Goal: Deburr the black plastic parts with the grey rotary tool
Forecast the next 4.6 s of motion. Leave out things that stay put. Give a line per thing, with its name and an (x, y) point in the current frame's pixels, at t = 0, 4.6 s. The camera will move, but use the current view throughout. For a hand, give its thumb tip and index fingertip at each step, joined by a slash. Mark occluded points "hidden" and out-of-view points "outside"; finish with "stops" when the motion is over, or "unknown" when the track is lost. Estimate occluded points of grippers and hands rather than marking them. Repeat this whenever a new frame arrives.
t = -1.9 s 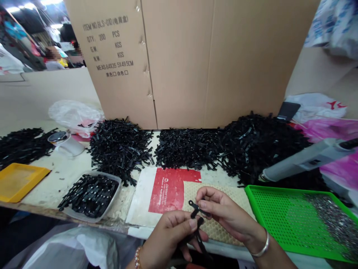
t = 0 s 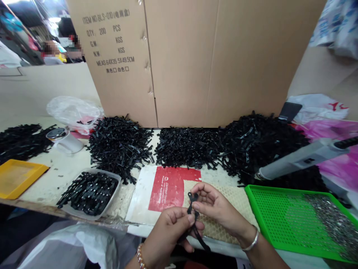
grey rotary tool: (299, 159) outside
black plastic linkage assembly: (194, 218) (244, 211)
left hand: (198, 215)/(200, 225) (258, 211)/(243, 208)
right hand: (194, 205)/(193, 195) (320, 185)/(328, 178)

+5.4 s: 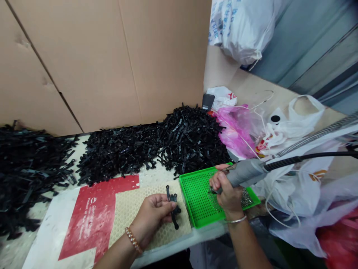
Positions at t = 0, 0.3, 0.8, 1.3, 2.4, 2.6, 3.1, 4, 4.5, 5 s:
grey rotary tool: (243, 174) (243, 174) (242, 175) (244, 174) (211, 171) (211, 171) (213, 175) (197, 172) (261, 182) (241, 170)
right hand: (218, 171)/(219, 169) (218, 172)/(218, 169) (217, 173)/(218, 169) (221, 171)/(221, 166) (186, 173)/(186, 167) (186, 173)/(185, 168) (185, 177)/(186, 169) (174, 180)/(175, 177) (217, 177)/(217, 168) (219, 169)/(220, 165)

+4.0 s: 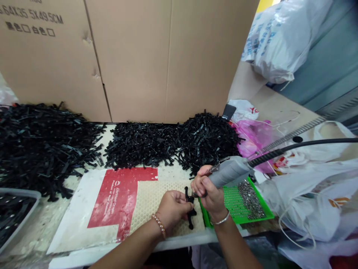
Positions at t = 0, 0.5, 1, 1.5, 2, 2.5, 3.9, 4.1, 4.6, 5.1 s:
grey rotary tool: (227, 173) (292, 192) (264, 181) (262, 181) (289, 190) (246, 186) (235, 191) (233, 189) (284, 182) (266, 179)
left hand: (199, 205)/(188, 205) (197, 203)/(191, 201) (193, 201)/(190, 200) (196, 201)/(190, 200) (198, 199)/(190, 199) (196, 200)/(190, 199) (196, 199)/(190, 200) (197, 199)/(190, 201) (195, 201)/(190, 199) (194, 207)/(192, 199)
right hand: (204, 177)/(202, 175) (246, 181)/(245, 174) (242, 176)/(241, 173) (239, 177)/(239, 174) (253, 183)/(247, 177) (218, 185)/(214, 180) (206, 193)/(206, 190) (203, 194)/(201, 190) (253, 177)/(253, 172) (243, 174)/(243, 171)

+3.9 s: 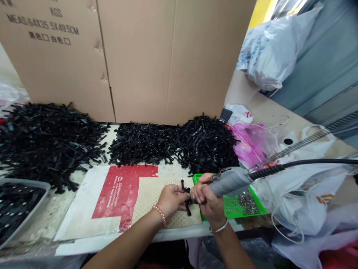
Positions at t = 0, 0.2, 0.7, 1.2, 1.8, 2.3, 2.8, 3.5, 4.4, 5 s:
grey rotary tool: (228, 182) (226, 179) (279, 177) (266, 176) (264, 174) (262, 172) (261, 172) (236, 172) (230, 171) (230, 172)
left hand: (194, 194)/(188, 195) (194, 193)/(188, 196) (193, 195)/(189, 194) (192, 201)/(190, 194) (192, 199)/(190, 194) (194, 199)/(191, 193) (194, 199)/(190, 192) (194, 199)/(190, 193) (192, 199)/(190, 193) (191, 200)/(189, 193)
right hand: (203, 184)/(203, 182) (200, 185)/(198, 183) (245, 171)/(245, 168) (237, 170)/(237, 168) (235, 170)/(236, 167) (235, 169)/(236, 167) (236, 170)/(237, 167) (209, 170)/(206, 166) (206, 171)/(205, 167) (206, 172)/(205, 168)

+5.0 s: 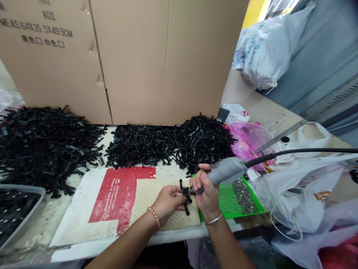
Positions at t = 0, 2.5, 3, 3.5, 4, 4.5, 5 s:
grey rotary tool: (224, 172) hidden (227, 163) stops
black plastic linkage assembly: (185, 197) outside hidden hidden hidden hidden hidden
short black plastic link: hidden hidden hidden hidden (99, 177) (126, 218) (131, 214)
black plastic link: hidden hidden hidden hidden (187, 147) (154, 200) (160, 193)
left hand: (189, 201)/(187, 194) outside (19, 172)/(36, 173) unknown

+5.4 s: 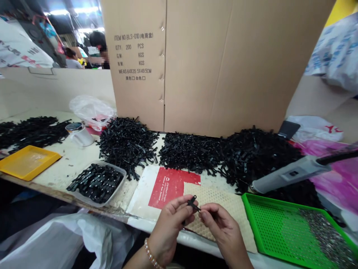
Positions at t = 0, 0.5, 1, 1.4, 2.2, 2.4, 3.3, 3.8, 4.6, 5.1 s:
short black plastic link: (190, 205) (170, 192) (162, 191) (161, 189) (175, 184) (173, 189) (141, 176) (140, 174) (124, 165) (151, 183)
black plastic link: (200, 211) (213, 203) (228, 187) (223, 173) (217, 196) (220, 194) (210, 187) (203, 196) (172, 195) (166, 191)
curved black plastic strip: hidden hidden hidden hidden (197, 191) (201, 190) (226, 186) stops
left hand: (194, 206)/(191, 197) (173, 193)/(174, 192) (162, 193)/(164, 191) (162, 190)/(164, 189) (187, 184)/(187, 186) (183, 186)/(183, 184) (135, 177)/(137, 182) (136, 175)/(136, 178) (135, 163)/(134, 163) (162, 180)/(161, 183)
right hand: (203, 212)/(201, 212) (219, 205)/(210, 198) (223, 189)/(221, 185) (221, 174)/(224, 174) (207, 197)/(210, 204) (213, 194)/(215, 198) (211, 190)/(204, 184) (208, 201)/(200, 195) (175, 198)/(168, 196) (176, 197)/(174, 187)

